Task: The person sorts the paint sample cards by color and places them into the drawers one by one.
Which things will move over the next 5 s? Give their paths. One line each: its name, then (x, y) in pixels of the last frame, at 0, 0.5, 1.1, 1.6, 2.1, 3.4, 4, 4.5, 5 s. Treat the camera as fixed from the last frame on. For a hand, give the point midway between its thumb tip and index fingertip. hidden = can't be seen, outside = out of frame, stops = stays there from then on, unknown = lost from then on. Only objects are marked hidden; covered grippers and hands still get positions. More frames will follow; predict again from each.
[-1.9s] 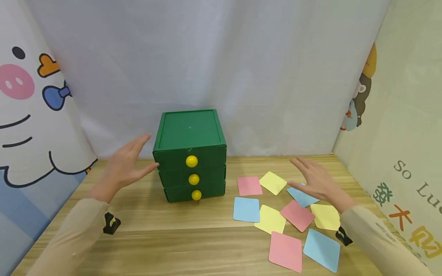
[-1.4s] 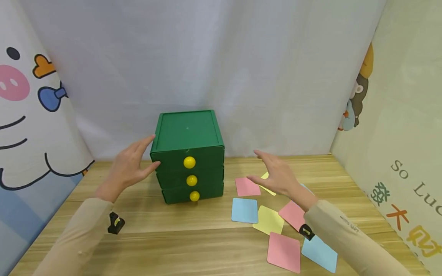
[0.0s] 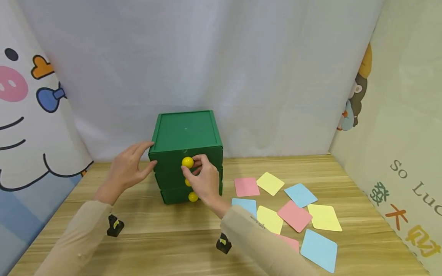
green top drawer with yellow knob: (186, 159) (187, 159) (187, 164) (188, 173) (188, 176) (188, 182) stops
right hand: (186, 162) (186, 162) (187, 167) (188, 179) (189, 185) (189, 192) (221, 191) (248, 199) (245, 205)

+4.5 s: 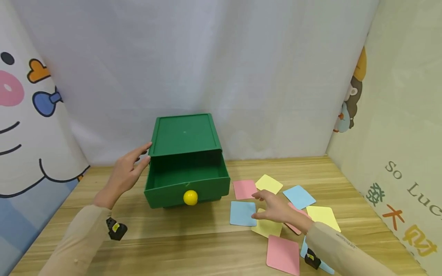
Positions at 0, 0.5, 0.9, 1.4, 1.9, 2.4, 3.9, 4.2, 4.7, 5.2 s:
light blue paint sample card: (243, 213) (243, 213) (244, 213) (250, 201) (252, 168) (237, 149) (205, 171) (207, 172) (207, 176) (207, 176)
right hand: (247, 201) (244, 207) (246, 206) (252, 185) (255, 152) (238, 132) (208, 156) (211, 157) (222, 152) (272, 163)

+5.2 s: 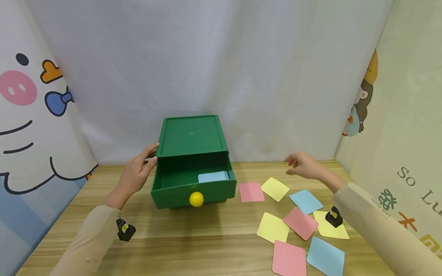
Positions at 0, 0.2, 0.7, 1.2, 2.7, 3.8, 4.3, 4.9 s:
light blue paint sample card: (306, 202) (306, 202) (306, 202) (305, 202) (264, 150) (195, 173) (195, 177) (194, 180)
right hand: (278, 166) (293, 179) (300, 196) (301, 197) (267, 137) (196, 160) (194, 167) (198, 168)

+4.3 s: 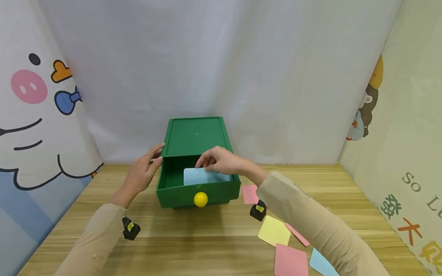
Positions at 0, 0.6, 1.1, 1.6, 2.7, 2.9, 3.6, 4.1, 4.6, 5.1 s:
light blue paint sample card: (323, 264) (323, 264) (323, 264) (323, 264) (323, 264) (328, 259) (326, 253) (319, 212) (284, 171) (243, 151)
right hand: (199, 167) (203, 168) (228, 159) (280, 173) (320, 247) (320, 251) (325, 236) (316, 198) (285, 159) (247, 138)

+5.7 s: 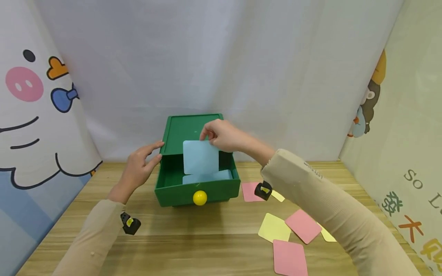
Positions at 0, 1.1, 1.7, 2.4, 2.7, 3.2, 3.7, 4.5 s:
green top drawer with yellow knob: (198, 186) (198, 186) (198, 186) (198, 186) (198, 186) (197, 185) (198, 181) (197, 167)
light blue paint sample card: (201, 157) (181, 177) (182, 180) (182, 180) (182, 180) (182, 180) (182, 180) hidden
right hand: (206, 141) (188, 165) (191, 157) (200, 194) (200, 198) (198, 196) (197, 189) (196, 171)

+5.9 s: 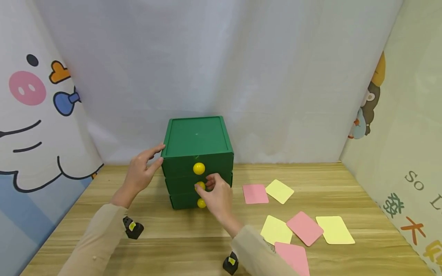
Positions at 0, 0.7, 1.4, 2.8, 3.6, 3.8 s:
green middle drawer with yellow knob: (200, 184) (199, 185) (199, 195) (201, 210) stops
right hand: (199, 180) (198, 185) (199, 201) (202, 221) (261, 205) (281, 206)

